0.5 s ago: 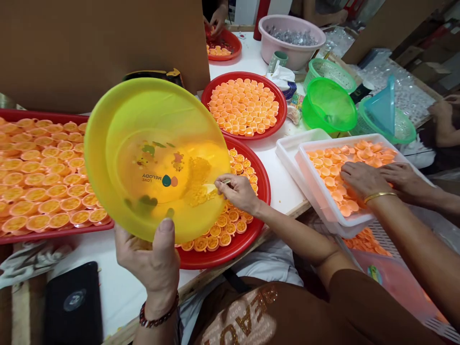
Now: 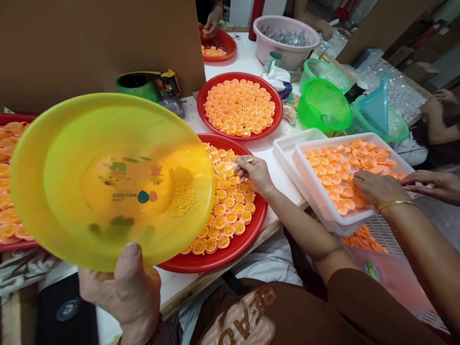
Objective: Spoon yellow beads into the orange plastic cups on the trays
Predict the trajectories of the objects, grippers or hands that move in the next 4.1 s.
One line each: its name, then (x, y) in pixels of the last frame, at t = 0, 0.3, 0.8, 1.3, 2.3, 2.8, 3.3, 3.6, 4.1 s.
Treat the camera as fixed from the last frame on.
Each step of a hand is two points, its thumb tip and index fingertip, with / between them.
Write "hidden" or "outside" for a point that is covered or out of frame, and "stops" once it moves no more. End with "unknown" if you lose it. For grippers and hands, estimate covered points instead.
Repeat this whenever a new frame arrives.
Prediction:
yellow plastic basin of beads: (113, 180) (125, 176) (145, 168) hidden (152, 160) (94, 164) (138, 153) (145, 150) hidden
small white plastic spoon: (232, 165) (233, 160) (207, 191) (220, 178) (205, 189) (230, 148) (215, 151) (203, 179) (220, 159)
right hand: (234, 158)/(236, 163) (235, 157)/(234, 159) (210, 187)/(210, 190) (223, 172)/(225, 175) (203, 183)/(207, 188) (231, 139)/(234, 145) (219, 154)/(216, 157) (204, 176)/(205, 179) (223, 151)/(225, 156)

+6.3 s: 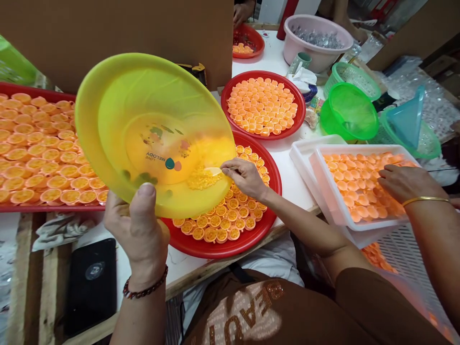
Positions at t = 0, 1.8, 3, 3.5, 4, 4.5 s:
yellow plastic basin of beads: (155, 137) hidden (116, 154) (156, 142) (78, 174) (82, 172)
small white plastic spoon: (218, 171) (238, 162) (232, 154) (209, 179) (224, 165) (228, 164)
right hand: (222, 169)/(221, 171) (238, 156)/(240, 160) (236, 158)/(231, 159) (206, 173)/(210, 177) (227, 156)/(229, 161) (229, 159)/(230, 163)

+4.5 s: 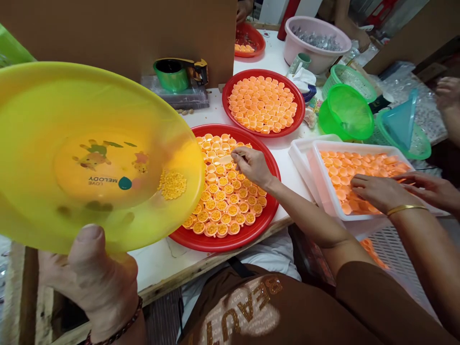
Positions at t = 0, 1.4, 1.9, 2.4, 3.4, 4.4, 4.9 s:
yellow plastic basin of beads: (90, 158) (67, 168) (108, 133) (135, 142) (73, 157) (47, 174) (80, 158)
small white plastic spoon: (229, 159) (214, 172) (203, 164) (198, 179) (200, 156) (222, 160) (229, 153)
left hand: (115, 222)/(105, 199) (109, 235)/(90, 214) (125, 198)/(114, 179) (136, 196)/(117, 177) (101, 222)/(81, 198) (74, 247)/(66, 219) unknown
right hand: (230, 154)/(231, 159) (216, 173)/(215, 176) (206, 164)/(204, 166) (198, 170)/(201, 173) (206, 159)/(202, 161) (221, 153)/(225, 159) (229, 147)/(231, 151)

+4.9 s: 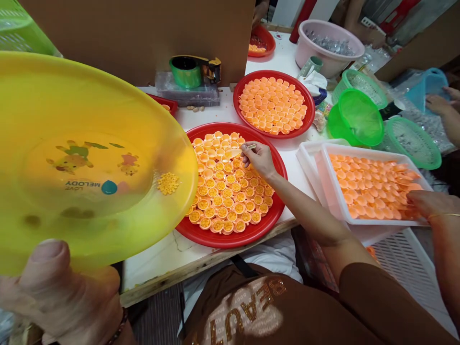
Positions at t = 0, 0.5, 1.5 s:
yellow plastic basin of beads: (105, 145) (132, 134) (86, 142)
small white plastic spoon: (238, 151) (215, 151) (235, 150)
right hand: (239, 145)/(240, 150) (221, 151)/(217, 153) (237, 143)/(237, 148)

